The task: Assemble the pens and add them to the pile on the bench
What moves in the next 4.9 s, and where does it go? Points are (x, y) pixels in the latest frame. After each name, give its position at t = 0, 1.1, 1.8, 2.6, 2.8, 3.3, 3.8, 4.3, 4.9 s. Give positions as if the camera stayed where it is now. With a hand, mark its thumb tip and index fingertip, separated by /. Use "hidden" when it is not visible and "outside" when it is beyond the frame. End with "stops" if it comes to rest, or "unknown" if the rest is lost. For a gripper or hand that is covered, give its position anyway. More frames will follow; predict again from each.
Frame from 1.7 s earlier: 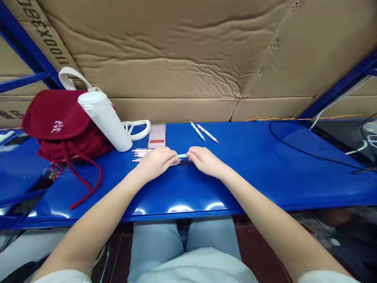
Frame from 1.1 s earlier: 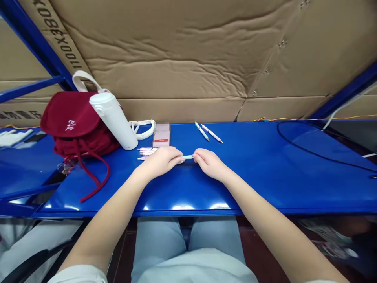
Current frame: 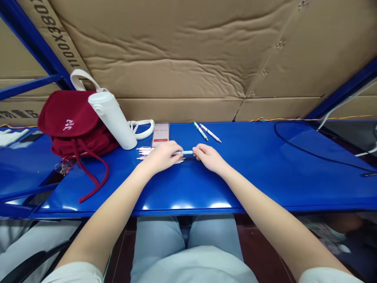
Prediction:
white pen with light blue grip: (183, 153) (186, 163) (187, 162) (179, 155) (179, 155) (178, 156) (178, 152) (182, 159) (183, 159)
left hand: (183, 155)/(184, 153) (181, 165)/(187, 159) (186, 163)/(182, 161) (180, 156)/(180, 154) (179, 157)/(180, 155) (178, 157)/(179, 156) (178, 155)/(179, 153) (180, 159)/(184, 159) (179, 160)/(184, 160)
right hand: (193, 148)/(196, 156) (199, 157)/(203, 165) (197, 160)/(198, 167) (191, 155)/(190, 155) (191, 154)/(190, 155) (192, 157)/(193, 157) (196, 151)/(194, 152) (189, 158)/(184, 158) (190, 159)/(186, 160)

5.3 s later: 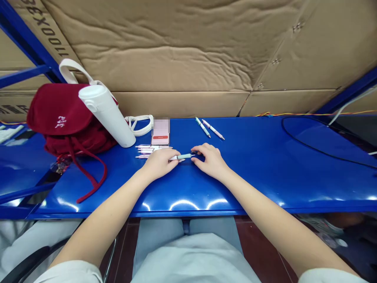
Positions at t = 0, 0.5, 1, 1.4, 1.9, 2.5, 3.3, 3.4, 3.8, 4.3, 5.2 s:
right hand: (193, 158)/(191, 152) (198, 150)/(197, 151) (198, 152)/(196, 152) (198, 153)/(195, 153) (194, 156)/(191, 156) (198, 150)/(193, 149) (193, 155)/(188, 155) (192, 155)/(187, 155) (192, 153)/(188, 150) (190, 156)/(190, 161) (193, 157)/(192, 159)

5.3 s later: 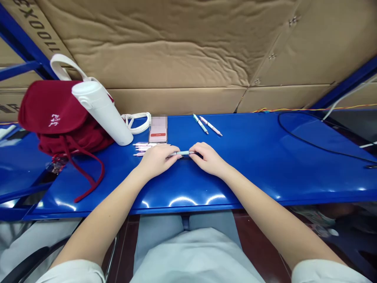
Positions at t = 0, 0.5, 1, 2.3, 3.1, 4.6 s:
white pen with light blue grip: (178, 153) (178, 154) (180, 153) (166, 146) hidden hidden
white pen with mint green grip: (200, 124) (200, 124) (200, 124) (201, 122) (199, 130) (179, 154)
left hand: (180, 155)/(181, 155) (179, 155)/(180, 156) (182, 154)/(182, 153) (166, 149)/(166, 147) (174, 150)/(175, 145) (178, 155)/(179, 155)
right hand: (190, 155)/(189, 155) (189, 154)/(189, 153) (191, 152)/(191, 155) (203, 139)/(204, 130) (211, 132)/(208, 131) (193, 147)/(193, 155)

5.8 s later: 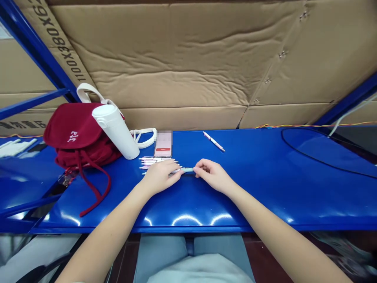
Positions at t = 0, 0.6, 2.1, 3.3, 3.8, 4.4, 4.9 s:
right hand: (194, 168)/(195, 171) (192, 172)/(191, 171) (197, 167)/(195, 167) (196, 167)/(194, 169) (203, 167)/(199, 167) (196, 170)/(195, 168) (195, 168)/(194, 170)

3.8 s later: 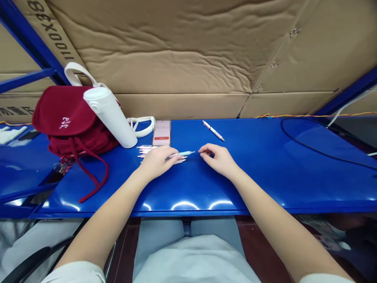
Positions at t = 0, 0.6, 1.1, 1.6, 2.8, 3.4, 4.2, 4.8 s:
right hand: (204, 154)/(199, 154) (196, 156)/(195, 155) (195, 155)/(193, 158) (194, 159)/(193, 160) (195, 156)/(196, 159) (195, 155)/(198, 163) (195, 156)/(194, 160) (220, 140)/(224, 139)

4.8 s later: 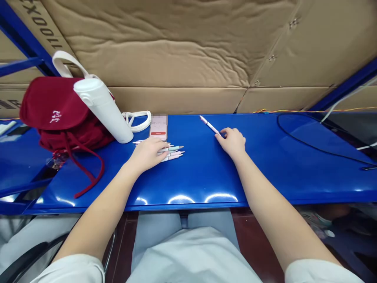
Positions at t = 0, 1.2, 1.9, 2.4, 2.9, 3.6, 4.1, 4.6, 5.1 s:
white pen with pink grip: (211, 127) (182, 151) (180, 152) (176, 147) (173, 147) (175, 143) (179, 151) (177, 147) (165, 134)
left hand: (170, 151)/(171, 147) (180, 152)/(182, 153) (181, 155)/(180, 151) (178, 150)/(176, 147) (176, 150)/(174, 149) (177, 147)/(174, 148) (182, 154)/(180, 158) (181, 152)/(175, 157) (173, 139)/(177, 145)
right hand: (218, 134)/(221, 133) (195, 151)/(195, 151) (192, 150)/(194, 153) (198, 146)/(201, 142) (206, 140)/(209, 139) (193, 149)/(195, 145) (185, 156)/(187, 152) (195, 155)/(190, 153) (192, 148)/(190, 150)

